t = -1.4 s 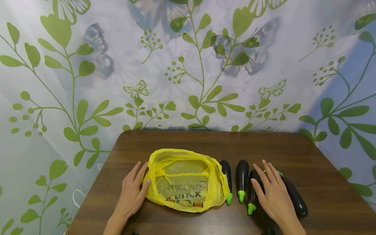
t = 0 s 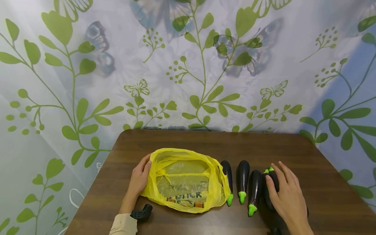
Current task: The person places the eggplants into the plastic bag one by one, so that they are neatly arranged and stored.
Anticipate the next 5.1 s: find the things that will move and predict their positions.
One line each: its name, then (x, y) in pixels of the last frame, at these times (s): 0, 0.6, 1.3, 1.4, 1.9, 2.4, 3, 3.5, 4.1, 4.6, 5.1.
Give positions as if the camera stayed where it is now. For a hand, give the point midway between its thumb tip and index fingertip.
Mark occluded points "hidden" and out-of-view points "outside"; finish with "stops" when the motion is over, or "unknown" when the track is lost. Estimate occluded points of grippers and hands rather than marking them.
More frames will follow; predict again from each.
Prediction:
dark purple eggplant with green stem: hidden hidden hidden hidden hidden (287, 184) (286, 182) (287, 183) (287, 184) (290, 183) (293, 179)
right hand: (273, 170) (283, 172) (283, 176) (284, 176) (290, 179) (288, 180) (290, 184) (290, 182) (290, 183) (293, 181) (296, 176)

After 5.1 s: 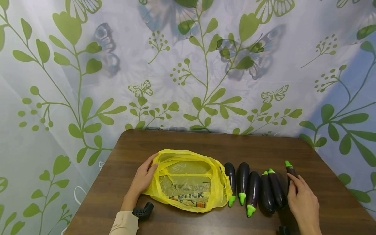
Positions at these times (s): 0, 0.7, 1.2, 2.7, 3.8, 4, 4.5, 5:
dark purple eggplant with green stem: (293, 181) (286, 177) (283, 177) (269, 176) (268, 174) (267, 174) (262, 173) (260, 170)
right hand: (296, 179) (285, 175) (279, 175) (267, 174) (266, 172) (264, 173) (261, 172) (259, 168)

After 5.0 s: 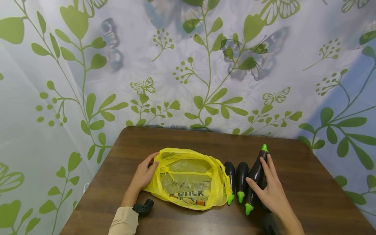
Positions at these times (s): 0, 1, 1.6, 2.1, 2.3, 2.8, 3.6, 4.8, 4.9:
dark purple eggplant with green stem: (258, 169) (245, 166) (240, 165) (235, 157) (234, 158) (226, 160) (207, 155) (189, 154) (187, 154)
right hand: (258, 167) (245, 166) (239, 167) (233, 159) (232, 160) (225, 161) (205, 157) (186, 156) (185, 157)

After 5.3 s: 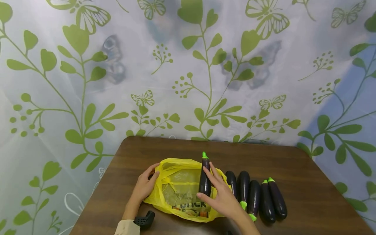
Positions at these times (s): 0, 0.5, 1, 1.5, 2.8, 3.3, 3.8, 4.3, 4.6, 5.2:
dark purple eggplant with green stem: (205, 177) (199, 179) (190, 181) (181, 186) (171, 188) stops
right hand: (202, 180) (197, 182) (187, 185) (177, 189) (172, 192) (170, 192) (171, 190) (171, 190) (171, 189) (176, 186)

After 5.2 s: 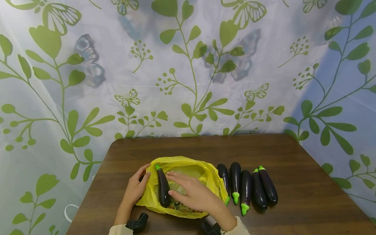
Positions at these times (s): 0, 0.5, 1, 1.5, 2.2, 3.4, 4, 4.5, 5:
right hand: (169, 184) (175, 180) (182, 177) (190, 173) (201, 166) (217, 160) (223, 158) (229, 156) (234, 155)

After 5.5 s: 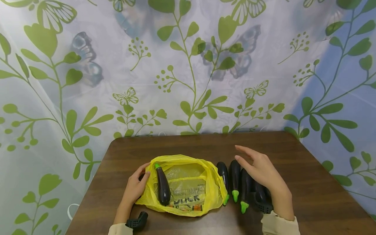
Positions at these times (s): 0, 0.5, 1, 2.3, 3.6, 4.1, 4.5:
right hand: (239, 152) (246, 151) (252, 153) (260, 160) (266, 169) stops

